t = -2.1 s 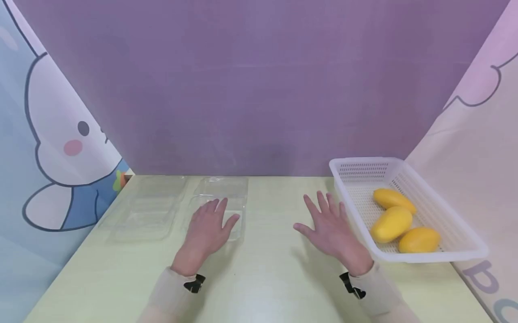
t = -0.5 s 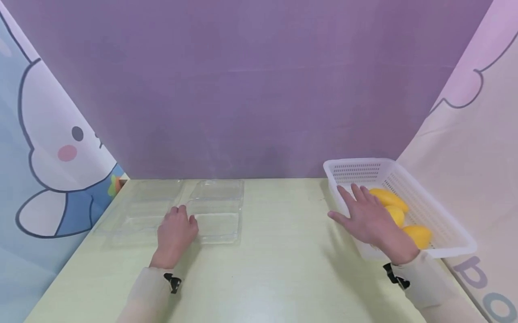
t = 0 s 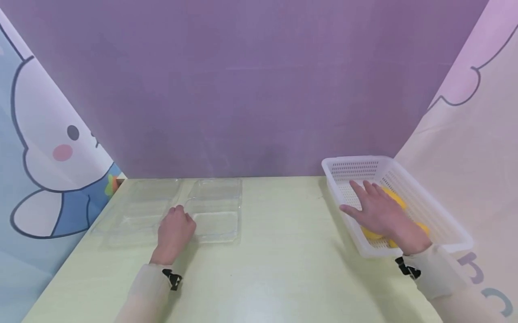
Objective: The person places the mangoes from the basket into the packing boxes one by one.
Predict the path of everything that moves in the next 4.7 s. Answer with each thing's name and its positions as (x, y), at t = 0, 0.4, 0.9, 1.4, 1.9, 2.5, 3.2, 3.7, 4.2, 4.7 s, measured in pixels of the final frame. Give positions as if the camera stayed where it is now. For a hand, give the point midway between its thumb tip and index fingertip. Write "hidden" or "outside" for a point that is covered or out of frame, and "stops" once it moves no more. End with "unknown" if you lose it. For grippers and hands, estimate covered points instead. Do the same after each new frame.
large yellow mango: (377, 229) (377, 229) (377, 229) (377, 229) (377, 229) (376, 219) (367, 220) (366, 217) (365, 213) (364, 210)
clear plastic clamshell box: (214, 210) (216, 210) (223, 210) (232, 212) (236, 213) (240, 214) (242, 214) (243, 214) stops
left hand: (183, 217) (183, 215) (191, 214) (201, 218) (207, 219) (210, 220) (212, 220) stops
right hand: (345, 194) (350, 192) (361, 191) (371, 193) (375, 196) (376, 204) (365, 214) unknown

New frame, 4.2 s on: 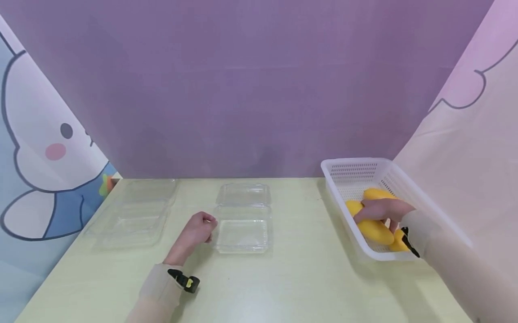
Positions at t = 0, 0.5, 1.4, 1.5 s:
large yellow mango: (373, 220) (373, 217) (373, 198) (372, 198)

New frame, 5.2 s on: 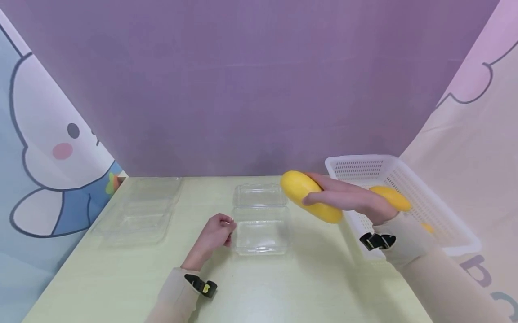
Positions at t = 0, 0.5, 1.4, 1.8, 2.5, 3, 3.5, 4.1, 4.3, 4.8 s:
large yellow mango: hidden (302, 199) (289, 206) (283, 211) (273, 215) (267, 221) (266, 224) (265, 228) stops

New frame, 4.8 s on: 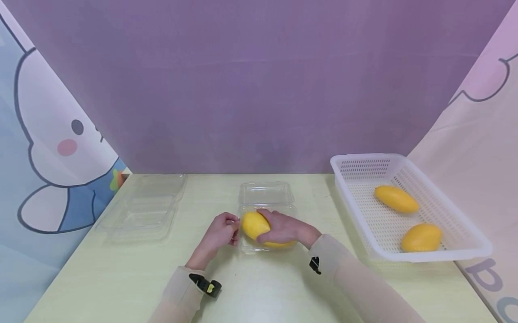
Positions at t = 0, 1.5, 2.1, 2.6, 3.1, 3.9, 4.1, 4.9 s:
right hand: (255, 225) (272, 200) (289, 194) (294, 196) (293, 200) (292, 197) (293, 194) (296, 184)

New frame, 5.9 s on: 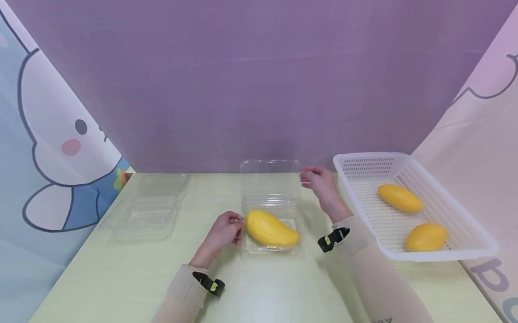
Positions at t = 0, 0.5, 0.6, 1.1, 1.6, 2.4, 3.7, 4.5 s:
clear plastic clamshell box: (270, 210) (271, 211) (272, 211) (270, 214) (271, 217) (271, 225) stops
right hand: (302, 171) (303, 166) (303, 166) (304, 172) (304, 187) (304, 204) (300, 223) (300, 224)

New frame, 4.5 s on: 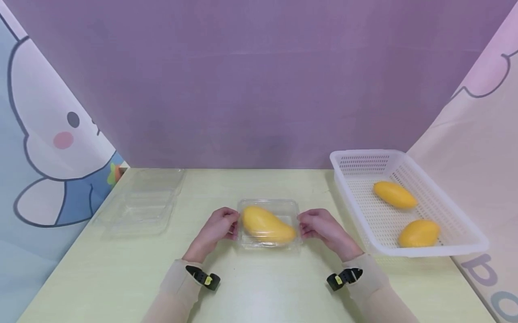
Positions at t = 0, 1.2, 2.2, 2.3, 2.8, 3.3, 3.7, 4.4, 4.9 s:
large yellow mango: (268, 225) (268, 225) (270, 222) (270, 221) (270, 220) (271, 218) (271, 217) (274, 215) (275, 214)
clear plastic clamshell box: (269, 224) (269, 225) (270, 221) (271, 221) (272, 218) (273, 216) (273, 216) (277, 214) (278, 213)
right hand: (296, 221) (301, 245) (301, 242) (301, 242) (303, 238) (303, 237) (303, 221) (264, 217) (264, 215)

